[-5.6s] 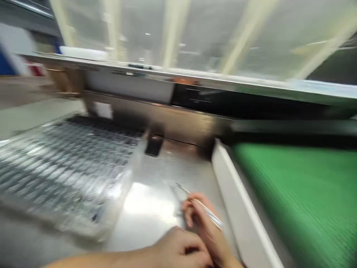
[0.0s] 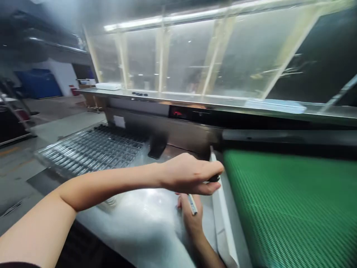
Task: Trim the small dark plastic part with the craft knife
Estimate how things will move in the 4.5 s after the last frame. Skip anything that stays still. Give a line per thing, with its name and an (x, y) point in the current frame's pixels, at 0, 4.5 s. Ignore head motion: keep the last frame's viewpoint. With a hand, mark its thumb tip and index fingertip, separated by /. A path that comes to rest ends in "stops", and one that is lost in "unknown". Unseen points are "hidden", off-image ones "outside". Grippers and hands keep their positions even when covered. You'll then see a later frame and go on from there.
left hand: (218, 188)/(214, 180) (47, 154)/(52, 150)

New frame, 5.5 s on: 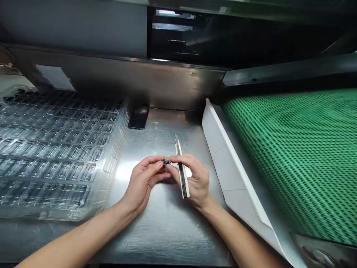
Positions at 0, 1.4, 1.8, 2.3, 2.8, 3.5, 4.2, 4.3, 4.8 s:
cream-handled craft knife: (182, 168) (192, 150) (187, 154) (178, 164) (177, 165) (180, 162) (179, 164) (177, 166) (186, 163)
small dark plastic part: (166, 162) (162, 163) (162, 160) (161, 160) (161, 160) (160, 160) (161, 161) (160, 161) (158, 161)
left hand: (164, 162)/(164, 159) (162, 162)/(165, 159) (161, 160)/(164, 156) (159, 159)/(161, 154) stops
right hand: (172, 164)/(171, 161) (195, 154)/(187, 154) (185, 157)/(186, 141) (171, 160)/(176, 169) (172, 162)/(177, 169) (174, 161)/(179, 168) (173, 162)/(177, 170) (173, 162)/(177, 170) (181, 159)/(181, 167)

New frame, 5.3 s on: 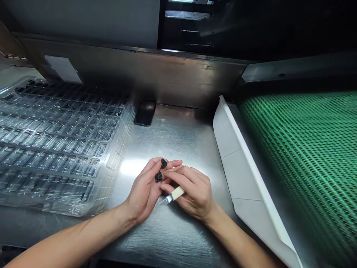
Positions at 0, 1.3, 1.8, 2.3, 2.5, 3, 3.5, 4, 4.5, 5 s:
cream-handled craft knife: (176, 194) (188, 171) (191, 169) (191, 170) (193, 169) (186, 169) (188, 167) (188, 168) (187, 169) (195, 169)
small dark plastic part: (161, 170) (173, 174) (174, 172) (171, 167) (168, 162) (168, 162) stops
left hand: (162, 160)/(165, 163) (173, 168)/(175, 163) (174, 171)/(177, 165) (173, 169)/(174, 161) (168, 165)/(168, 156) (170, 165)/(169, 155) (170, 165)/(169, 155) (169, 166)/(170, 156) stops
right hand: (167, 182)/(164, 174) (177, 166)/(179, 177) (178, 167)/(180, 176) (180, 166)/(177, 170) (183, 166)/(179, 165) (179, 164)/(182, 173) (180, 164)/(183, 173) (180, 165)/(184, 174) (181, 164)/(184, 174) (184, 166)/(185, 171)

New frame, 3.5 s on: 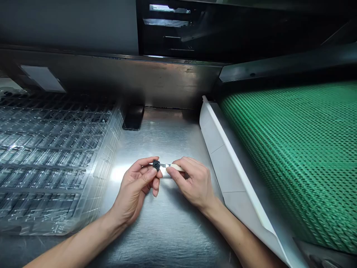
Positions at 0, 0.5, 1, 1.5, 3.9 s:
cream-handled craft knife: (176, 167) (176, 168) (176, 169) (182, 169) (177, 177)
left hand: (158, 168)/(158, 158) (158, 169)/(158, 158) (158, 169)/(159, 159) (159, 169)/(161, 160) (16, 91)/(28, 88)

